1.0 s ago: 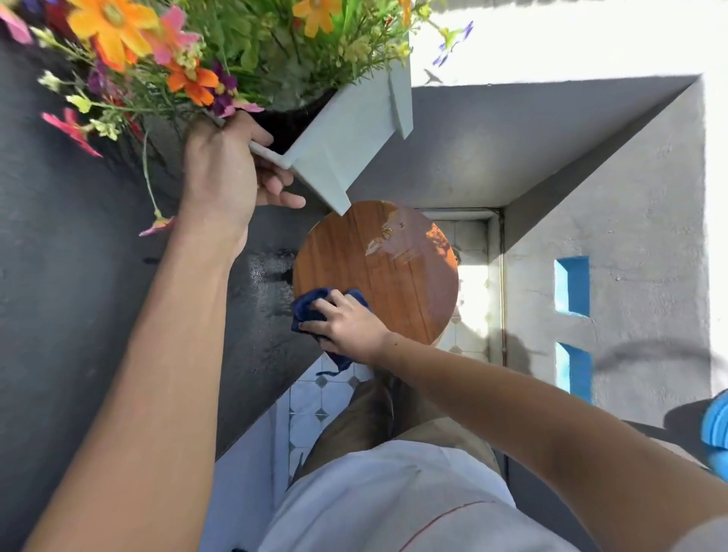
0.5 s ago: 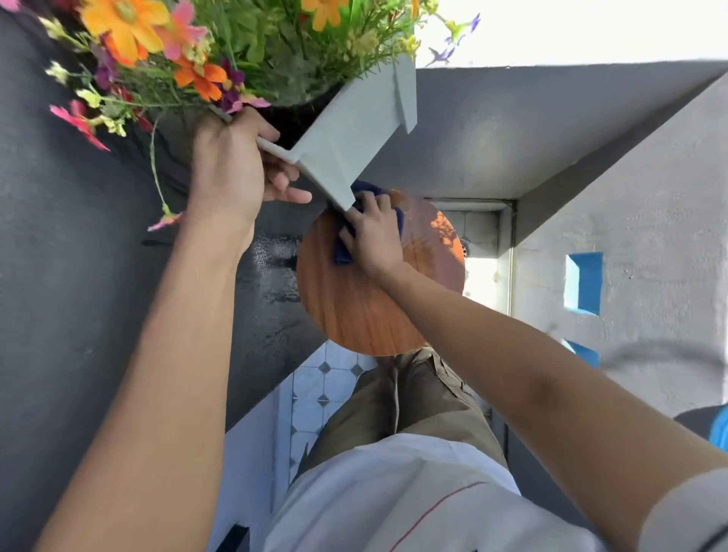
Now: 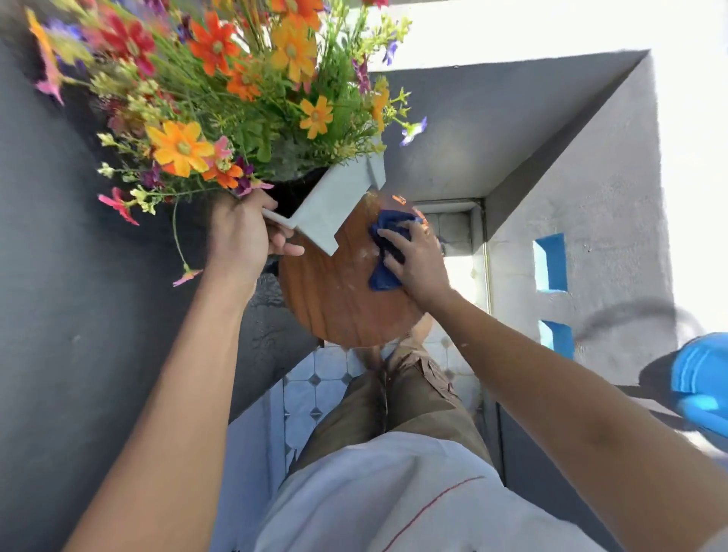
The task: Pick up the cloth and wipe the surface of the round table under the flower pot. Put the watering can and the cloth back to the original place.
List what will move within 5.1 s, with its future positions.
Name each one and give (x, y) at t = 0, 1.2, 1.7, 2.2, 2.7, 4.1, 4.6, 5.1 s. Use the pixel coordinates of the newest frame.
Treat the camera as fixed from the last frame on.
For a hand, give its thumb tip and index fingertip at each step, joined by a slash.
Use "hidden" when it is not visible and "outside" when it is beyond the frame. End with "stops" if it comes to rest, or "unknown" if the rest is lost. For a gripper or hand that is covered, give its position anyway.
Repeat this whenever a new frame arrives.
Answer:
white pot of colorful flowers: (267, 131) (350, 271) (357, 269) (357, 269) (357, 269) (357, 269) hidden hidden
dark blue cloth: (390, 248) (449, 362) (576, 399) outside outside (498, 342) (483, 313) (479, 296)
blue watering can: (705, 381) (705, 381) (705, 381) (705, 381) outside (455, 272) (452, 261) (450, 262)
left hand: (269, 201)/(284, 217) (395, 332)/(407, 334) (497, 352)/(496, 350) outside outside (468, 278)/(459, 276) (456, 263)/(454, 270) (448, 279)/(444, 287)
right hand: (388, 254)/(383, 231) (468, 347)/(479, 326) (605, 380)/(623, 350) unknown

